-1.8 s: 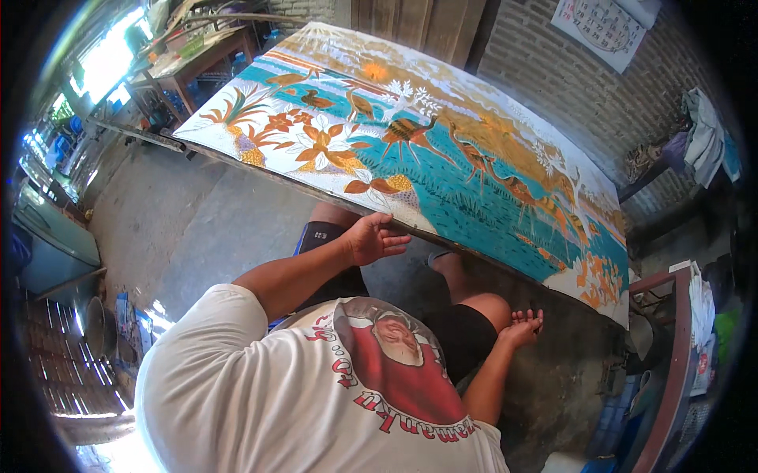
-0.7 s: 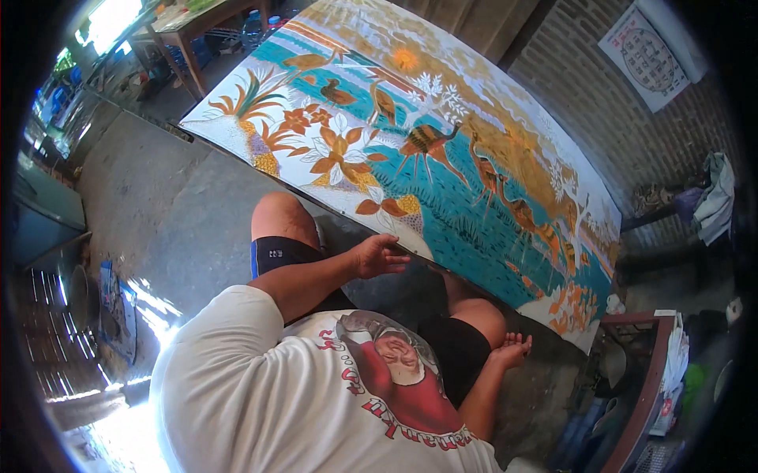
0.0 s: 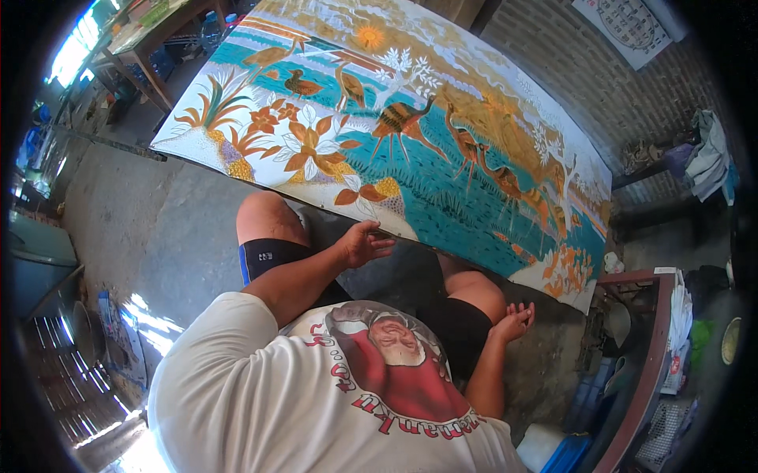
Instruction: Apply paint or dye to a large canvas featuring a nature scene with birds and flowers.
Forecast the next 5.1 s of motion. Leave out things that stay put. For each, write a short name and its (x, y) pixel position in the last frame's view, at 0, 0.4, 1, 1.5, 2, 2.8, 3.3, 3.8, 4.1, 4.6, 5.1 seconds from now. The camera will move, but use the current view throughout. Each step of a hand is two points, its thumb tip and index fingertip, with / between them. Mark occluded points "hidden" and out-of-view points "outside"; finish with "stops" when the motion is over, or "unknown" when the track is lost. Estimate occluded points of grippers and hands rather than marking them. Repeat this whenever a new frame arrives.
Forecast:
thin dark paintbrush: (526, 317) (527, 319) (523, 317) (520, 317) (517, 327) (513, 320) (520, 335) (488, 399) (471, 426) (468, 409) (466, 412)
left hand: (379, 225)/(387, 227) (375, 222)/(382, 227) (393, 250)/(394, 257) outside/(551, 461) (494, 418)/(520, 398) (315, 192)/(304, 153) (334, 228)/(344, 202) (314, 250)/(295, 241) (301, 244)/(290, 224) (299, 235)/(286, 215) (302, 232)/(289, 213)
right hand: (532, 312)/(531, 304) (531, 315)/(531, 309) (525, 313)/(526, 307) (525, 317)/(524, 309) (523, 322)/(521, 313) (522, 327)/(519, 318) (527, 343)/(523, 336) (493, 397)/(491, 389) (480, 425)/(478, 424) (466, 411)/(466, 410) (464, 411)/(465, 412)

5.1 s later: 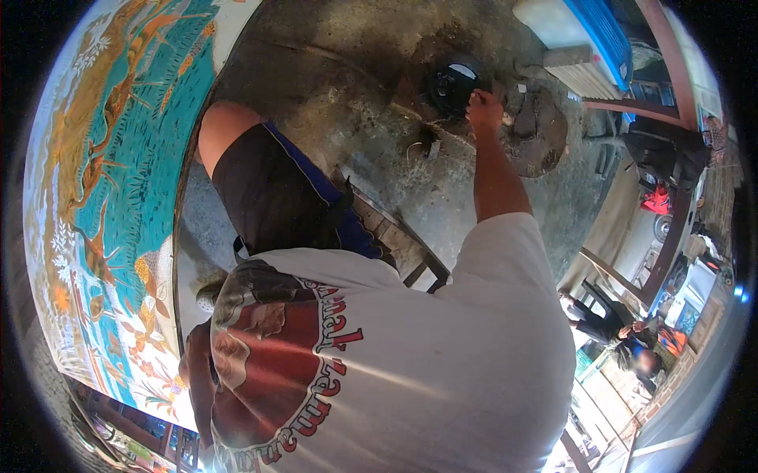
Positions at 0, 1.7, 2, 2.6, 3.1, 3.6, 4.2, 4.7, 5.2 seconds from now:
thin dark paintbrush: (476, 90) hidden outside (37, 290) (56, 304) (55, 293) (56, 294) (59, 303) (57, 295)
left hand: (211, 322)/(204, 326) (229, 311)/(227, 310) (221, 290)/(225, 296) (232, 278)/(220, 257) (222, 279)/(212, 258) (217, 287)/(209, 265) (219, 285)/(212, 264) (224, 277)/(218, 259) (226, 276)/(219, 256)
right hand: (472, 93)/(475, 90) (511, 72)/(503, 74) outside (31, 276)/(31, 275) (51, 301)/(51, 297) (50, 294)/(51, 289) (50, 294)/(52, 289) (52, 301)/(54, 297) (50, 293)/(52, 290)

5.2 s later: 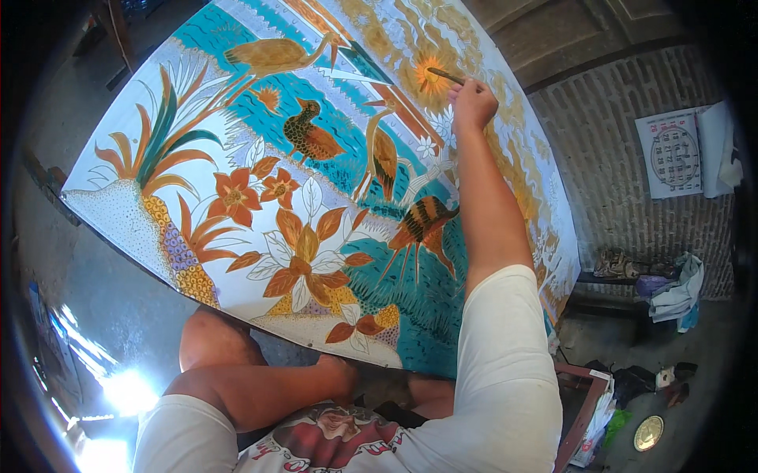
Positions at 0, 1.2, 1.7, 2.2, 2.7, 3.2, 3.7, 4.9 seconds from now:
thin dark paintbrush: (449, 77) outside (388, 464) outside (577, 342) (464, 94) (437, 72) (446, 79)
left hand: (344, 399)/(346, 373) (288, 366)/(278, 343) (273, 358)/(263, 326) (297, 382)/(273, 360) (334, 387)/(312, 366) (351, 413)/(347, 392) (365, 411)/(361, 396) (363, 409)/(361, 394)
right hand: (468, 79)/(462, 79) outside (391, 469)/(390, 465) outside (579, 367)/(580, 352) (487, 106)/(481, 99) (453, 80)/(448, 74) (460, 89)/(457, 84)

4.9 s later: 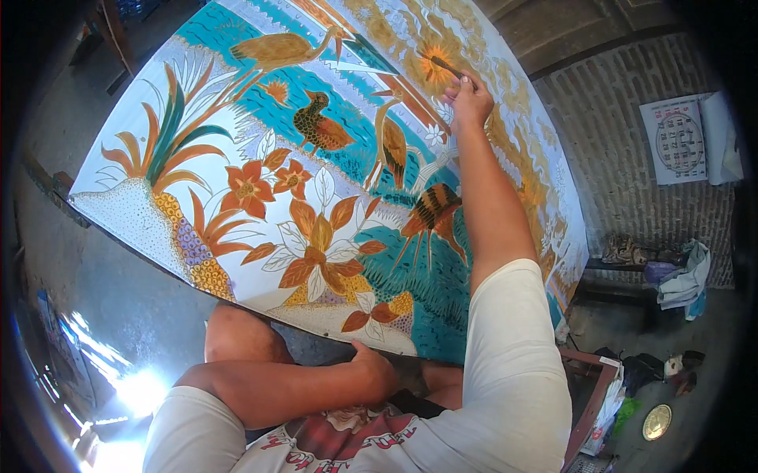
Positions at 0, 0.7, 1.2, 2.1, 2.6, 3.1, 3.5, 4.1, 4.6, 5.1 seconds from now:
thin dark paintbrush: (449, 67) (434, 70) (442, 67) (458, 156) (529, 384) (456, 448) outside (479, 458) (582, 242) (459, 57)
right hand: (463, 77)/(460, 72) (456, 76)/(448, 74) (465, 77)/(458, 75) (489, 171)/(475, 165) (538, 397)/(535, 391) (427, 465)/(428, 459) (406, 468)/(409, 467) (473, 470)/(472, 467) (596, 275)/(591, 258) (477, 63)/(469, 61)

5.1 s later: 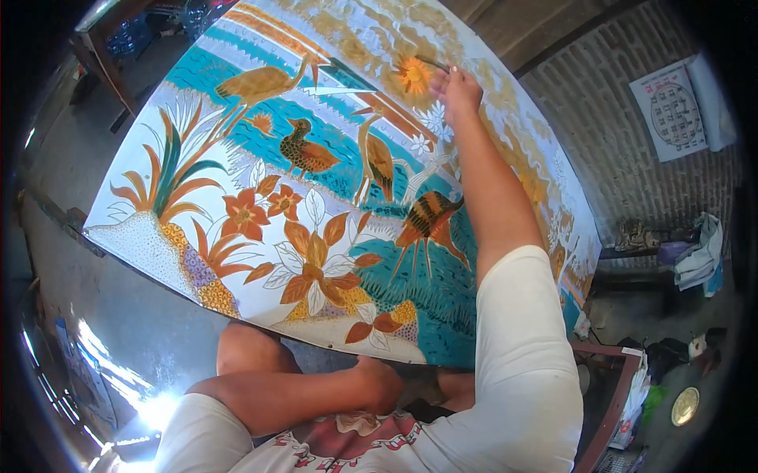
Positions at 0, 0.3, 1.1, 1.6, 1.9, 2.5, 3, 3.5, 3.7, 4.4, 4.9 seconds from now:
thin dark paintbrush: (435, 64) (425, 64) (429, 70) (431, 69) (426, 67) (502, 260) (512, 437) outside outside (501, 441) (612, 344)
left hand: (388, 405)/(378, 395) (380, 406)/(377, 398) (379, 411)/(388, 394) (378, 413)/(383, 397) (379, 410)/(381, 396) (408, 340)/(420, 298) (387, 368)/(409, 339) (313, 381)/(309, 370) (308, 366)/(300, 350) (345, 383)/(319, 372) (387, 392)/(356, 388)
right hand: (453, 67)/(446, 66) (445, 65)/(438, 66) (451, 71)/(443, 72) (450, 69)/(444, 70) (445, 68)/(438, 69) (526, 274)/(519, 266) (516, 447)/(514, 443) outside outside outside (612, 365)/(609, 360)

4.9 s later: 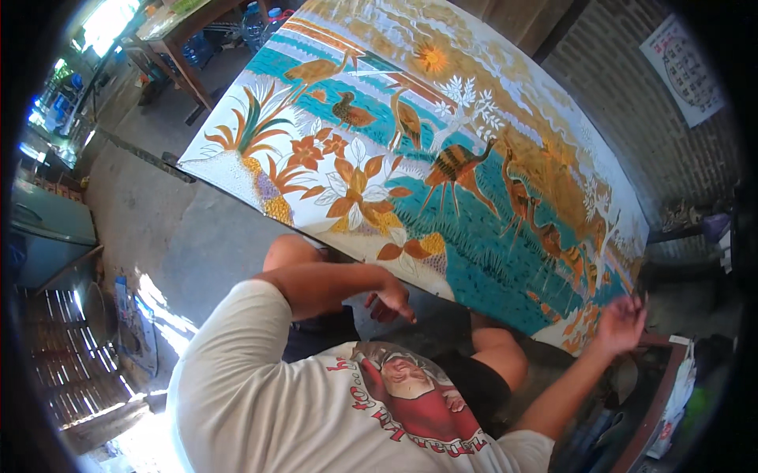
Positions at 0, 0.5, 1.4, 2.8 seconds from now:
thin dark paintbrush: (640, 287) (483, 61) (454, 58) (447, 60)
left hand: (412, 324)/(386, 323) (417, 331)/(395, 321) (407, 327)/(407, 317) (407, 321)/(406, 312)
right hand: (643, 313)/(639, 306) (504, 72)/(499, 67) (466, 61)/(464, 61) (461, 60)/(457, 60)

